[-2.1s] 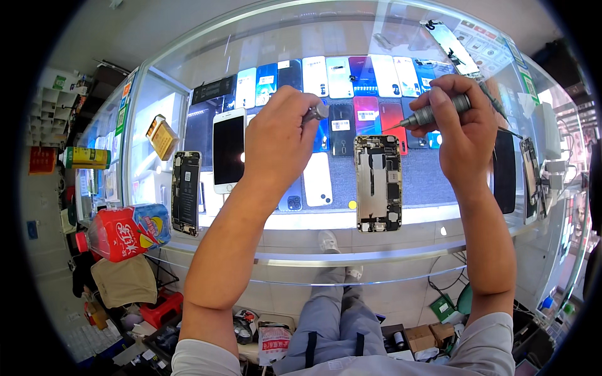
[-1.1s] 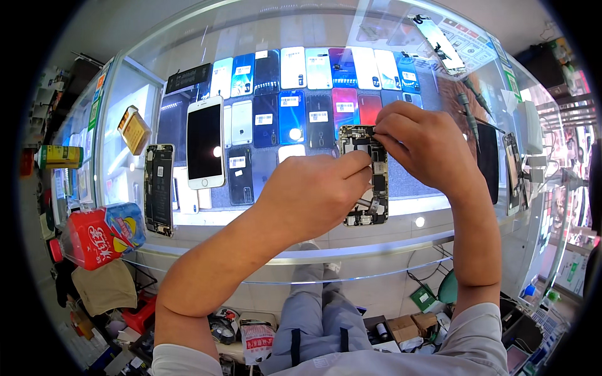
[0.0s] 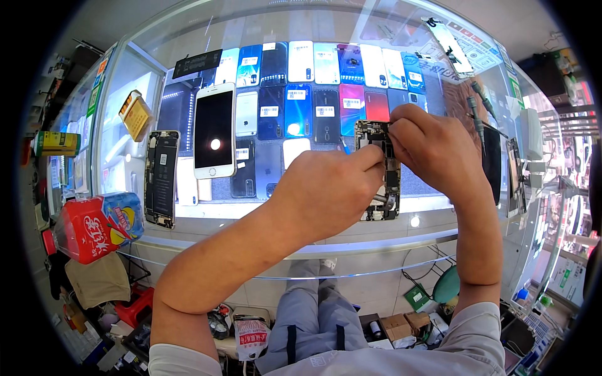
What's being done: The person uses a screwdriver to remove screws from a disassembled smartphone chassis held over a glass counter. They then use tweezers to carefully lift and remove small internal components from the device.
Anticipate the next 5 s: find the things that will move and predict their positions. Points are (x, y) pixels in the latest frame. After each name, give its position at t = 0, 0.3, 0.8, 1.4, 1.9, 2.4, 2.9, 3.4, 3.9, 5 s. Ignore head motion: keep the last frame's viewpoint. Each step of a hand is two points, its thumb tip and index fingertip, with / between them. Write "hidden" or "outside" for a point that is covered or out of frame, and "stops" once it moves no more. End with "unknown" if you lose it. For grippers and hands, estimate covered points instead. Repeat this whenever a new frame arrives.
opened smartphone chassis: (386, 171) (386, 170) (386, 171) (387, 171) (388, 170) (388, 170) (397, 210) (390, 168) (380, 159) (376, 155)
thick gray screwdriver: hidden hidden hidden hidden hidden hidden (381, 161) (384, 188) (388, 208) (392, 207)
slim silver screwdriver: (380, 199) (380, 200) (379, 202) (380, 202) (383, 201) (389, 214) (354, 197) (364, 206) (376, 217) (382, 218)
black tweezers: hidden hidden hidden hidden hidden hidden (486, 156) (473, 142) (459, 129) (419, 122)
left hand: (367, 184)/(366, 177) (365, 186)/(367, 177) (366, 189)/(372, 175) (367, 187)/(370, 176) (367, 188)/(371, 177) (367, 195)/(369, 183) (368, 168)/(362, 108) (364, 193)/(383, 162) (357, 203)/(378, 183) (363, 202)/(370, 195)
right hand: (397, 139)/(405, 134) (401, 137)/(406, 133) (397, 135)/(403, 128) (395, 127)/(401, 123) (394, 124)/(399, 115) (384, 126)/(375, 114) (372, 177)/(383, 147) (450, 139)/(452, 114) (416, 128)/(402, 113) (382, 128)/(383, 120)

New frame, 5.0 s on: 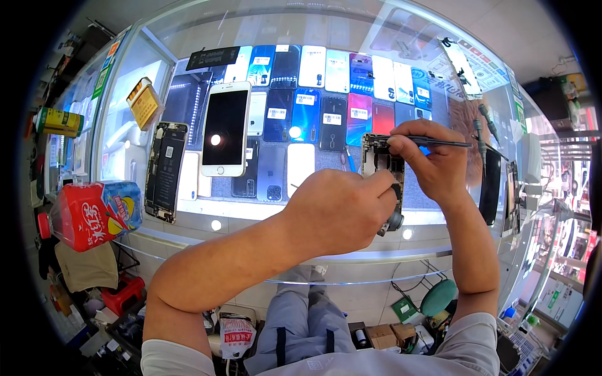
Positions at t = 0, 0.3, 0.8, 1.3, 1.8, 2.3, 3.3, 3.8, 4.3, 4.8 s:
thick gray screwdriver: (394, 220) (393, 220) (392, 220) (394, 220) (393, 221) (384, 219) (392, 199) (422, 193) (442, 138) (440, 135)
slim silver screwdriver: (383, 229) (382, 230) (381, 230) (382, 229) (381, 229) (370, 227) (375, 216) (382, 213) hidden hidden
black tweezers: (428, 141) (438, 142) (437, 137) (458, 108) (445, 83) (465, 160) (475, 157) (475, 157) hidden hidden
left hand: (366, 213)/(374, 206) (368, 212)/(371, 207) (370, 212)/(369, 208) (366, 213)/(373, 207) (365, 213)/(371, 208) (355, 213)/(379, 194) (366, 205)/(383, 180) (376, 195)/(381, 181) (370, 204)/(380, 184) (369, 205)/(382, 185)
right hand: (391, 143)/(393, 134) (400, 141)/(402, 135) (400, 135)/(401, 132) (432, 95)/(426, 97) (428, 68)/(417, 70) (456, 131)/(450, 112) (389, 216)/(393, 186) (407, 201)/(423, 176) (431, 118)/(439, 106) (428, 116)/(430, 105)

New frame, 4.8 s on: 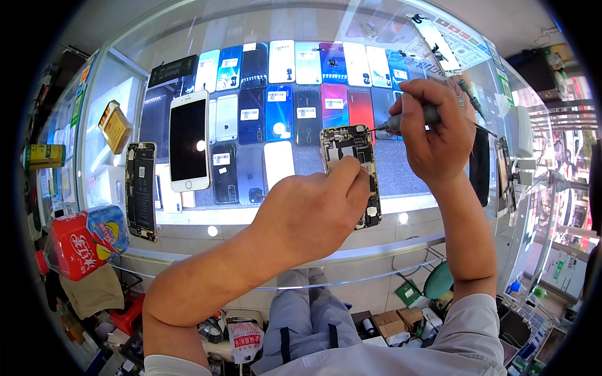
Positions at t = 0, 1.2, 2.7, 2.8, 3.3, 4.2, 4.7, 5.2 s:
opened smartphone chassis: (357, 164) (357, 166) (355, 179) stops
thick gray screwdriver: (414, 118) (407, 116) (420, 129) (414, 132) (413, 131) (411, 158) (408, 161) (400, 169)
slim silver screwdriver: hidden hidden (302, 125) (303, 125) (306, 125) (333, 224) (335, 222) (337, 220)
left hand: (346, 201)/(358, 178) (344, 198)/(358, 178) (293, 121)/(306, 100) (294, 120)/(306, 99) (296, 118)/(306, 98) (335, 210)/(345, 198) stops
right hand: (399, 99)/(399, 86) (385, 109)/(387, 92) (420, 108)/(416, 95) (410, 113)/(406, 100) (410, 112)/(406, 101) (404, 141)/(398, 130) (402, 142)/(396, 134) (399, 150)/(390, 137)

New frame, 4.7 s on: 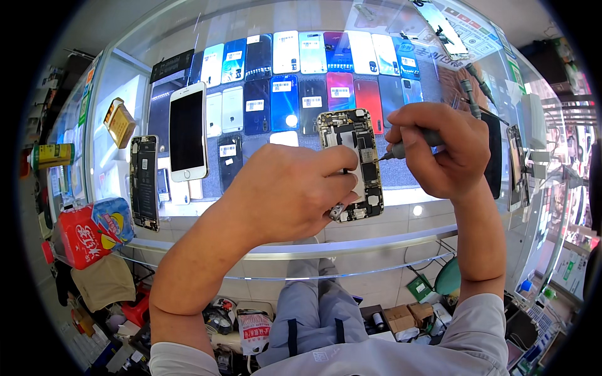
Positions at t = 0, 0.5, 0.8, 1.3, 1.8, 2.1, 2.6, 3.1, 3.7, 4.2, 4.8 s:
thick gray screwdriver: (410, 146) (401, 155) (399, 158) (393, 161) (403, 156) (418, 147) (417, 141) (431, 115) (417, 105) (373, 140) hidden
slim silver screwdriver: (336, 211) (338, 210) (338, 211) (339, 208) (339, 204) (335, 185) (342, 182) (299, 105) (323, 131) (363, 190) (341, 202)
left hand: (338, 198)/(345, 187) (337, 195)/(348, 184) (334, 195)/(355, 180) (331, 191)/(358, 177) (337, 188)/(354, 177) (340, 170)/(357, 150) (351, 167)/(357, 155) (307, 93)/(305, 85) (331, 107)/(343, 61) (342, 154)/(386, 90) (319, 190)/(334, 178)
right hand: (403, 126)/(395, 116) (400, 135)/(388, 119) (399, 139)/(384, 125) (412, 161)/(378, 142) (389, 153)/(386, 137) (410, 131)/(409, 116) (418, 121)/(417, 109) (431, 94)/(427, 83) (411, 89)/(407, 71) (404, 155)/(367, 107) (452, 148)/(456, 139)

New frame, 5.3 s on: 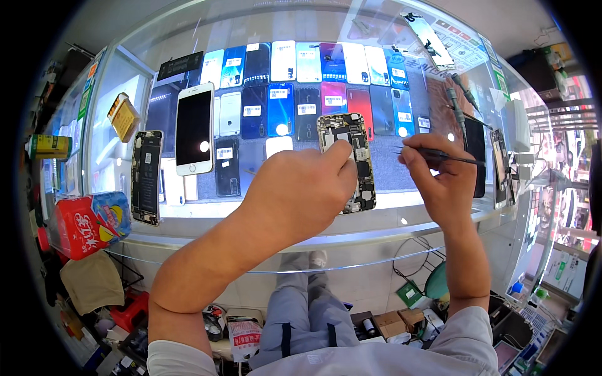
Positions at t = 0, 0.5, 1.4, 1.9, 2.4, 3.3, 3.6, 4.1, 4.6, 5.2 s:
opened smartphone chassis: (353, 162) (358, 170) (354, 165) (360, 170) (361, 170) (363, 171) (361, 172) stops
slim silver screwdriver: (350, 214) (363, 228) (362, 230) (362, 229) (363, 229) hidden hidden (357, 212) (344, 208) (347, 204)
black tweezers: (439, 155) (423, 179) (412, 195) (428, 173) (426, 183) (439, 104) (435, 90) (450, 152) (442, 148) (431, 144)
left hand: (327, 186)/(342, 169) (353, 208)/(352, 187) (352, 204)/(351, 191) (351, 207)/(353, 187) (352, 206)/(352, 188) (346, 205)/(352, 189) (350, 204)/(352, 188) (342, 199)/(352, 185) (324, 190)/(353, 178) (325, 187)/(350, 176)
right hand: (402, 153)/(405, 143) (388, 168)/(397, 163) (381, 176)/(389, 170) (398, 163)/(402, 164) (393, 171)/(400, 170) (410, 91)/(410, 94) (418, 79)/(408, 77) (436, 125)/(429, 104) (445, 143)/(426, 116) (390, 197)/(387, 187)

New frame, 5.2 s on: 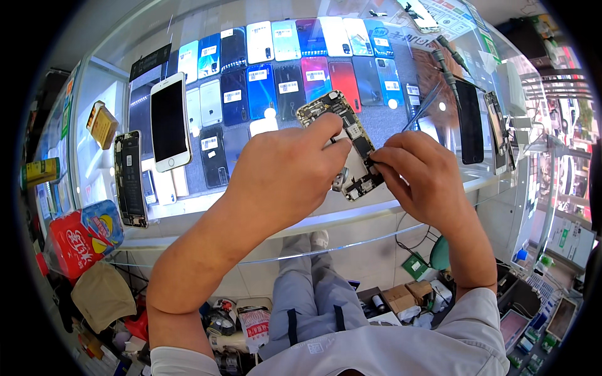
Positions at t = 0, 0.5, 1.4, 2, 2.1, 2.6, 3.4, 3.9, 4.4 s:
opened smartphone chassis: (347, 146) (348, 145) (346, 145) (330, 146) (328, 146) (336, 143) stops
slim silver screwdriver: (339, 180) (341, 180) (335, 185) (329, 195) (342, 185) (332, 181) (340, 184) stops
black tweezers: (423, 108) (423, 108) (426, 125) (427, 136) (436, 146) (385, 190) (371, 196) stops
left hand: (313, 164)/(338, 149) (310, 163)/(336, 148) (314, 169)/(350, 144) (326, 192)/(321, 154) (337, 182)/(321, 157) (307, 167)/(321, 145) (308, 170)/(322, 145) (311, 169)/(322, 145) (320, 166)/(314, 160)
right hand: (384, 168)/(380, 157) (378, 159)/(385, 153) (393, 147)/(395, 135) (433, 124)/(417, 108) (426, 135)/(415, 116) (370, 175)/(372, 157) (361, 170)/(360, 155) stops

